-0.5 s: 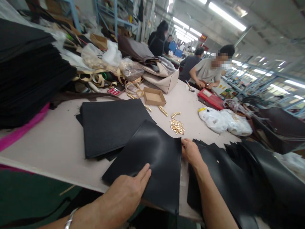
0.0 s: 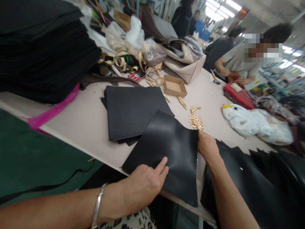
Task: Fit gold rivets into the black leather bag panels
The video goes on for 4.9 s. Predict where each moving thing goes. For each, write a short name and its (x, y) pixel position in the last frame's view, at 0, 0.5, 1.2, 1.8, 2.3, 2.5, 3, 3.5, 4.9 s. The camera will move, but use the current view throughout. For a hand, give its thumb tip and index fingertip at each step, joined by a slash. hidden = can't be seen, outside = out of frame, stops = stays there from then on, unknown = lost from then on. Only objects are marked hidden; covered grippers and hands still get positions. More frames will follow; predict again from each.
black leather panel: (168, 156) (166, 157) (164, 149) (165, 149) (163, 151) (167, 153) (225, 176) (235, 185) (250, 189)
stack of riveted black leather panels: (236, 184) (236, 184) (236, 184) (236, 184) (236, 184) (236, 184) (236, 184) (236, 184) (250, 200)
gold rivet: hidden (163, 161) (164, 162) (164, 161) (165, 159) (167, 161) (236, 186) (251, 194) (259, 197)
left hand: (154, 181)/(167, 168) (149, 183)/(162, 176) (151, 176)/(160, 170) (148, 173)/(162, 168) (138, 153)/(141, 142) (146, 160)/(146, 148) (214, 204)/(202, 178) (227, 181)/(221, 164) (229, 180)/(224, 179)
right hand: (202, 139)/(197, 137) (199, 143)/(197, 141) (166, 162)/(164, 163) (166, 161)/(166, 160) (191, 160)/(195, 154) (191, 163)/(197, 155) (260, 174)/(255, 168) (267, 185)/(264, 185) unknown

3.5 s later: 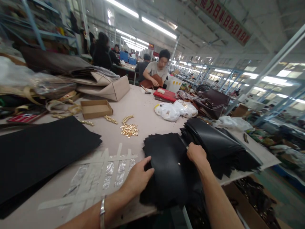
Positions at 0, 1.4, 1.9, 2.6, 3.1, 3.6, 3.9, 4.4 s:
black leather panel: (169, 165) (170, 162) (173, 159) (177, 161) (179, 161) (180, 162) (176, 157) (176, 158)
stack of riveted black leather panels: (169, 172) (162, 182) (173, 176) (176, 179) (179, 177) (182, 179) (178, 170) (177, 170)
gold rivet: (179, 164) (175, 163) (179, 161) (183, 164) (184, 164) (185, 164) (182, 159) (182, 159)
left hand: (154, 169)/(152, 157) (156, 166)/(155, 167) unknown

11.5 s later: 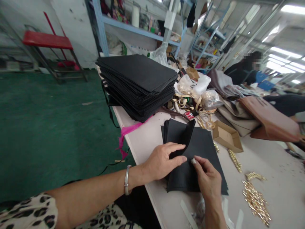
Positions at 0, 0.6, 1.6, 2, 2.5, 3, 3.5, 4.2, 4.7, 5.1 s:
black leather panel: (198, 156) (197, 158) (197, 156) (200, 155) (192, 154) (190, 154) (191, 155) (192, 151) stops
gold rivet: (193, 160) (193, 160) (195, 160) (196, 160) (195, 161) (195, 160) (195, 161) (195, 161) (198, 164) (191, 189)
left hand: (186, 159)/(186, 148) (178, 147)/(180, 142) (180, 156)/(179, 147) (183, 160)/(182, 146) (179, 178)/(175, 150) (166, 179)/(166, 147) (167, 184)/(171, 157) (175, 168)/(171, 153) (182, 179)/(173, 154) (176, 175)/(171, 155)
right hand: (194, 160)/(194, 158) (194, 160)/(196, 158) (195, 160)/(196, 158) (196, 161)/(197, 157) (195, 161)/(197, 158) (196, 161)/(197, 158) (195, 161)/(197, 158) (195, 161)/(197, 159) (198, 167)/(199, 164) (190, 193)/(191, 191)

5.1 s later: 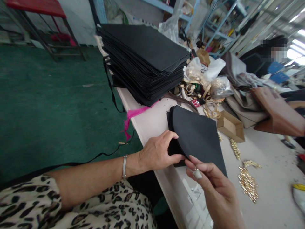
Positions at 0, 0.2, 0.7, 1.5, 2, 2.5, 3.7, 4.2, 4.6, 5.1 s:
black leather panel: (196, 138) (196, 138) (192, 173) (195, 180) (228, 192) (228, 227) (223, 225) (223, 219) (223, 218) (220, 210)
gold rivet: (195, 169) (208, 175) (197, 175) (184, 174) hidden hidden hidden hidden outside outside
left hand: (181, 156)/(177, 139) (173, 148)/(173, 140) (184, 149)/(174, 159) (184, 168)/(172, 168) (203, 197)/(212, 185) outside/(219, 228) outside outside outside outside
right hand: (195, 172)/(195, 171) (209, 175)/(209, 173) unknown

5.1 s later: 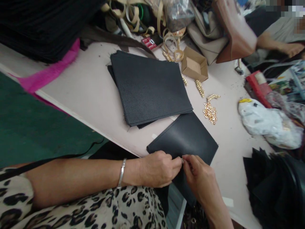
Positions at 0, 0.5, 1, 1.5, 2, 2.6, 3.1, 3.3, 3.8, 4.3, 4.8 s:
black leather panel: (186, 145) (185, 146) (183, 146) (185, 145) (184, 142) (187, 146) (190, 153) (192, 158) (201, 182) stops
left hand: (173, 179)/(177, 169) (174, 177)/(179, 167) (175, 176)/(177, 170) (175, 175)/(178, 170) (176, 173)/(179, 168) (170, 174)/(177, 170) (175, 180)/(178, 175) (144, 135)/(154, 133) (118, 113)/(141, 115) (127, 125)/(140, 122) (136, 148)/(144, 144)
right hand: (186, 161)/(182, 160) (185, 158)/(182, 159) (187, 161)/(185, 161) (186, 159)/(184, 161) (184, 158)/(187, 161) (183, 181)/(184, 158) unknown

